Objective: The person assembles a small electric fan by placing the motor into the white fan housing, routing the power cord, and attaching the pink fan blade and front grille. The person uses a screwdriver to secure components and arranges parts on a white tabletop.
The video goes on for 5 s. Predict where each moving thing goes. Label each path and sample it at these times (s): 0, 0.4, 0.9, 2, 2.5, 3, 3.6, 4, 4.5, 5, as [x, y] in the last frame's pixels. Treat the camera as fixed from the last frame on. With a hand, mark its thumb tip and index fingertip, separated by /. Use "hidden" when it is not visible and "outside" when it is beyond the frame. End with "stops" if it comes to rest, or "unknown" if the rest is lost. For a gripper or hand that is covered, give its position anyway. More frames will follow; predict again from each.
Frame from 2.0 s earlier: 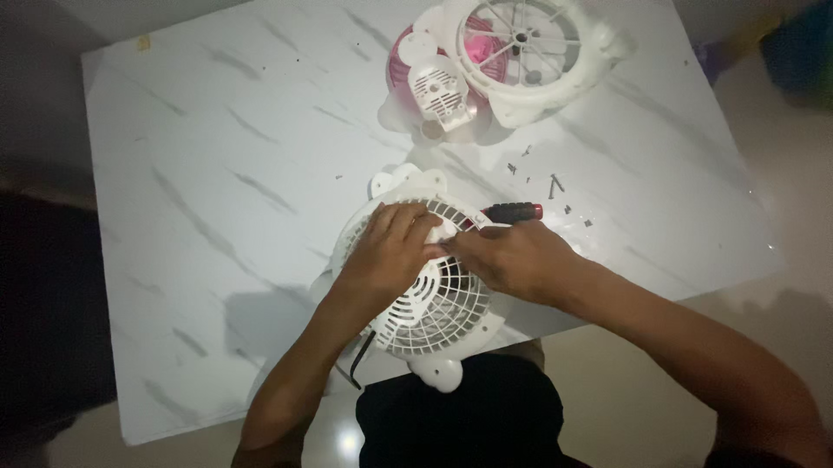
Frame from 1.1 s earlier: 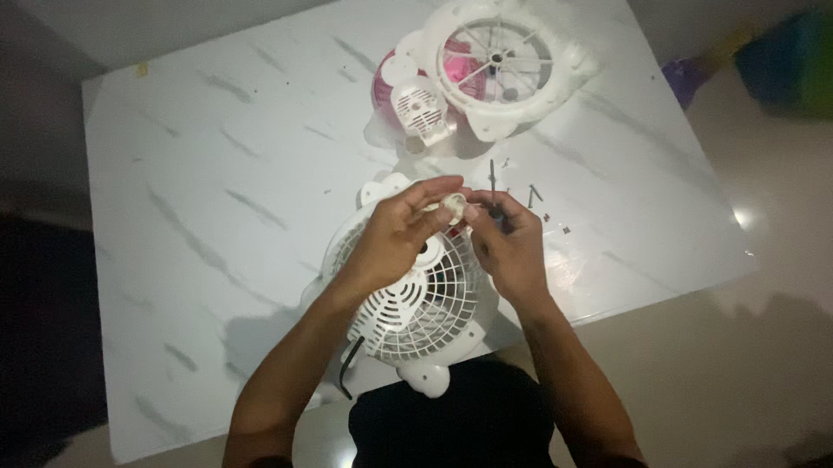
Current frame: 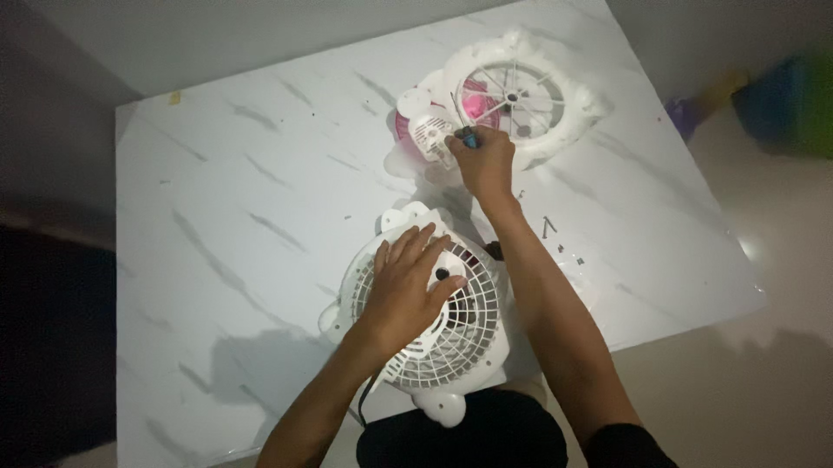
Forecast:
white fan housing with grille: [422, 312] [428, 312] [423, 318] [424, 321] [362, 279] [343, 250] [366, 248] [355, 256] [369, 250] [328, 245]
teal screwdriver: [466, 131] [565, 219] [576, 236] hidden [582, 256] stops
fan motor: hidden hidden hidden hidden [436, 334] [433, 328] [456, 349] stops
black power cord: [364, 396] [364, 396] [364, 396] [364, 396] [364, 396] [364, 396] [339, 286] [330, 291] [334, 294] [343, 263]
left hand: [462, 280]/[446, 238] [430, 299]/[416, 255] [425, 310]/[407, 267] [369, 448]/[324, 345] [338, 341]/[292, 305] [293, 310]/[281, 279] [318, 313]/[316, 283] [318, 321]/[279, 271] [311, 313]/[286, 269] [271, 302]/[283, 288]
right hand: [451, 140]/[458, 143] [551, 217]/[555, 202] [572, 227]/[582, 219] [535, 237]/[527, 217] [450, 248]/[466, 232] [426, 347]/[438, 298] [355, 292]/[352, 263] [337, 286]/[347, 281] [340, 299]/[343, 279] [404, 246]/[403, 243]

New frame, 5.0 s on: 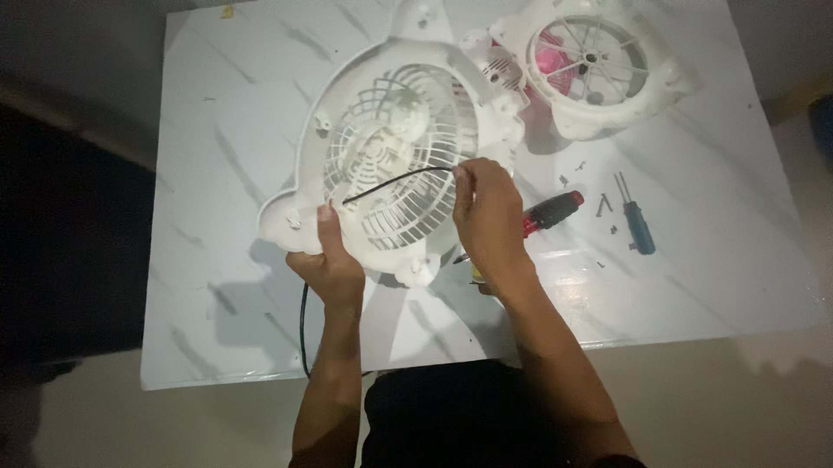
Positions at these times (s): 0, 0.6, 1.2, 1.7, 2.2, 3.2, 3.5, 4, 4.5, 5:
white fan housing with grille: [391, 156] [394, 159] [420, 154] [460, 146] [383, 147] [342, 142] [372, 151] [395, 156] stops
fan motor: [483, 279] [483, 279] [483, 279] [483, 279] [483, 279] [483, 279] [483, 279] [483, 279] [483, 279] [511, 277]
black power cord: [404, 177] [399, 178] [517, 160] [519, 245] [532, 158] [689, 306] [654, 301] [533, 307] [629, 325] [629, 325]
left hand: [322, 209]/[334, 199] [341, 223]/[311, 184] [358, 227]/[345, 202] [368, 224]/[363, 208] [308, 206]/[310, 198] [298, 195]/[292, 179] [319, 193]/[309, 177] [338, 245]/[317, 233] [476, 321]/[447, 306] [492, 310]/[484, 261]
right hand: [458, 179]/[457, 176] [447, 187]/[444, 165] [405, 209]/[403, 175] [443, 219]/[434, 193] [679, 159]/[676, 153] [705, 253]/[717, 246] [427, 364]/[445, 340] [395, 398]/[390, 388] [467, 394]/[457, 385] [505, 296]/[522, 259]

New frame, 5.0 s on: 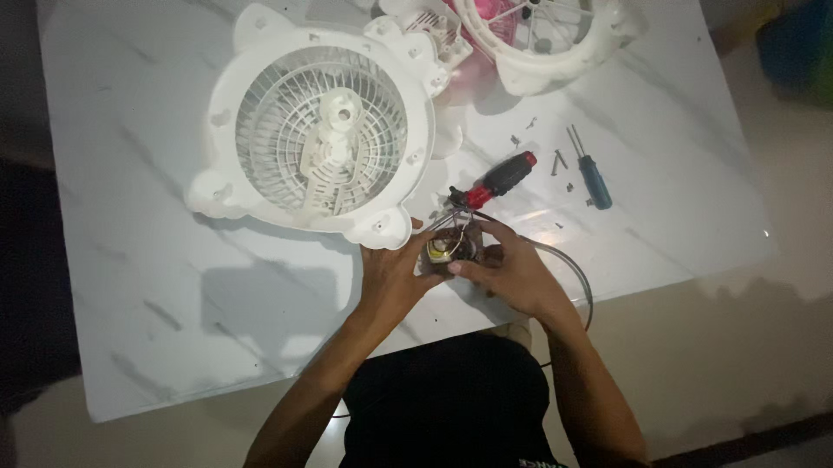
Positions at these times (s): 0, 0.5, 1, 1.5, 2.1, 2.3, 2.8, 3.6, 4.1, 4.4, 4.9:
fan motor: [453, 248] [510, 206] [491, 199] [421, 173] [434, 165] [467, 173] [594, 64] [564, 146] [599, 65] [656, 57] [464, 211]
black power cord: [583, 279] [545, 337] [590, 249] [558, 281] [528, 277] [533, 278] [498, 273] [435, 274] [469, 246] [440, 244] [411, 42]
left hand: [448, 282]/[434, 234] [475, 261]/[438, 192] [449, 218]/[452, 164] [440, 236]/[398, 139] [434, 218]/[409, 128] [469, 251]/[430, 119] [462, 232]/[485, 190] [464, 172]/[477, 206] [483, 233]/[488, 246] [434, 268]/[446, 293] [433, 227]/[440, 204]
right hand: [455, 267]/[473, 227] [502, 244]/[530, 181] [498, 230]/[496, 175] [462, 241]/[480, 223] [486, 196]/[469, 146] [511, 187]/[473, 146] [621, 96]/[564, 81] [596, 137]/[533, 106] [638, 92]/[570, 66] [688, 76]/[642, 42] [497, 215]/[458, 188]

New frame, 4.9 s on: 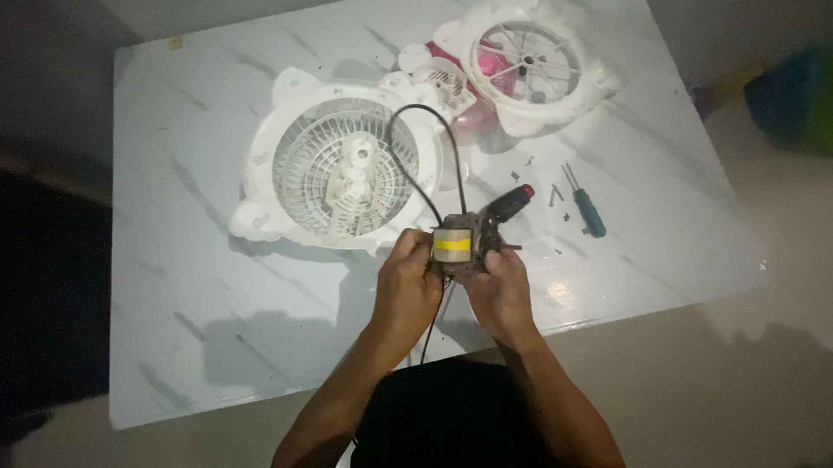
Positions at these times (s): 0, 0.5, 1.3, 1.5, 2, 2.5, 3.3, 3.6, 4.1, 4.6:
white fan housing with grille: [341, 166] [341, 166] [426, 110] [473, 136] [469, 136] [326, 99] [427, 137] [471, 152] [477, 169] [483, 176]
fan motor: [462, 244] [480, 248] [318, 233] [317, 242] [302, 248] [312, 242] [328, 232] stops
black power cord: [419, 109] [423, 151] [348, 359] [264, 183] [262, 191] [327, 144] stops
left hand: [437, 261]/[443, 241] [414, 267]/[386, 214] [406, 220]/[422, 202] [440, 243]/[450, 232] [439, 247]/[451, 227] [338, 226]/[358, 196] [403, 238]/[423, 229] [439, 248]/[450, 238] [423, 263]/[411, 225] [405, 256]/[377, 212]
right hand: [494, 251]/[460, 227] [513, 259]/[481, 228] [352, 239]/[351, 220] [328, 246]/[337, 227] [340, 250]/[357, 224] [374, 204]/[376, 175] [556, 176]/[556, 179] [555, 184]/[564, 181] [583, 225]/[568, 224] [586, 244]/[570, 229]

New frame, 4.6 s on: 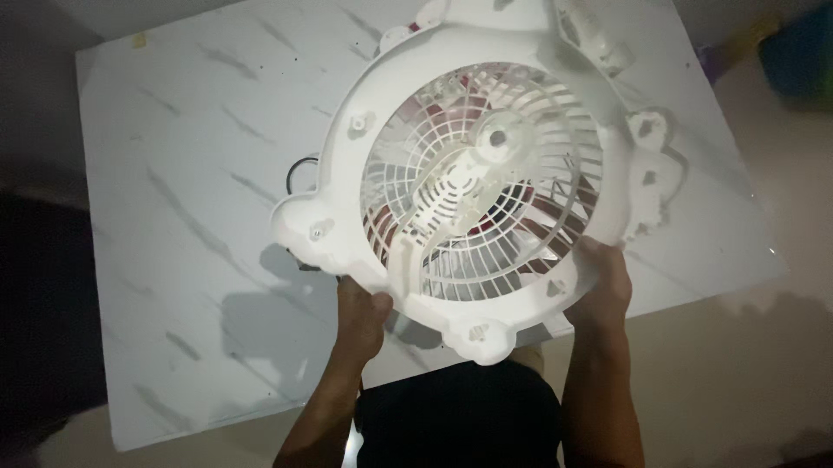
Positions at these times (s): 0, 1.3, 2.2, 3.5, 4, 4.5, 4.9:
white fan housing with grille: [475, 185] [370, 173] [373, 211] [392, 103] [306, 172] [315, 170] [315, 170]
fan motor: [307, 263] hidden hidden [311, 248] [316, 296] [320, 313] [320, 313]
left hand: [395, 280]/[362, 225] [264, 219]/[333, 163] [347, 263]/[363, 220] [362, 246]/[336, 214] [362, 306]/[347, 278] [425, 320]/[402, 291] [509, 316]/[492, 284]
right hand: [588, 249]/[570, 232] [418, 295]/[441, 264] [426, 287]/[436, 215] [478, 173]/[459, 155] [400, 178]/[389, 175] [423, 193]/[427, 175] [546, 113]/[533, 114]

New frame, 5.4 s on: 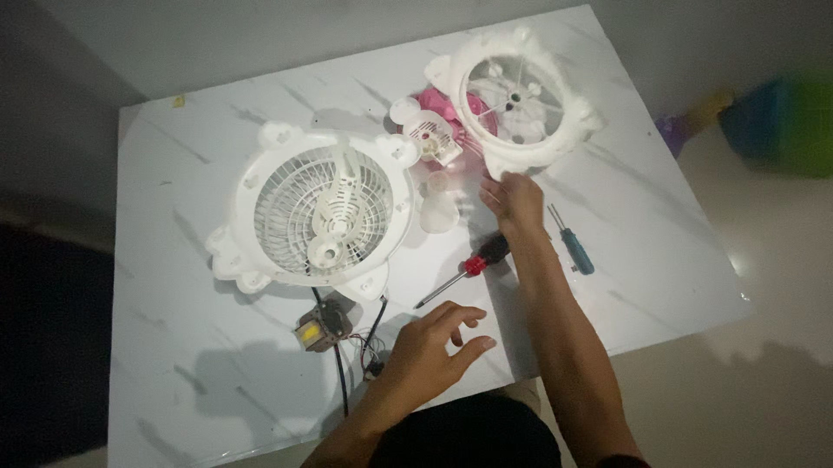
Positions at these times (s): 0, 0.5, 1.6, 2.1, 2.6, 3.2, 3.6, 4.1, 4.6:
small white plastic knob: hidden hidden [327, 227] [327, 227] [327, 227] [327, 227] [333, 252] [238, 231] [277, 236]
white spoked fan frame: [514, 99] [379, 179] [232, 224] [143, 266] stops
white vented motor cover: [431, 138] [431, 138] [419, 133] [434, 151] [347, 185] [361, 200] [359, 212] [398, 169] [362, 209]
left hand: [489, 345]/[481, 316] [377, 263]/[391, 248] [281, 283]/[288, 304] [379, 304]/[371, 324] [354, 265]/[304, 245] [355, 250]/[323, 228] [368, 233]/[350, 225] [245, 221]/[270, 205] [318, 217]/[296, 216]
right hand: [504, 170]/[498, 164] [453, 270]/[438, 265] [426, 163]/[435, 133] [440, 172]/[453, 159] [367, 220]/[380, 192] [392, 242]/[403, 224] [389, 259]/[396, 244] [438, 193]/[421, 192] [372, 237]/[382, 203]

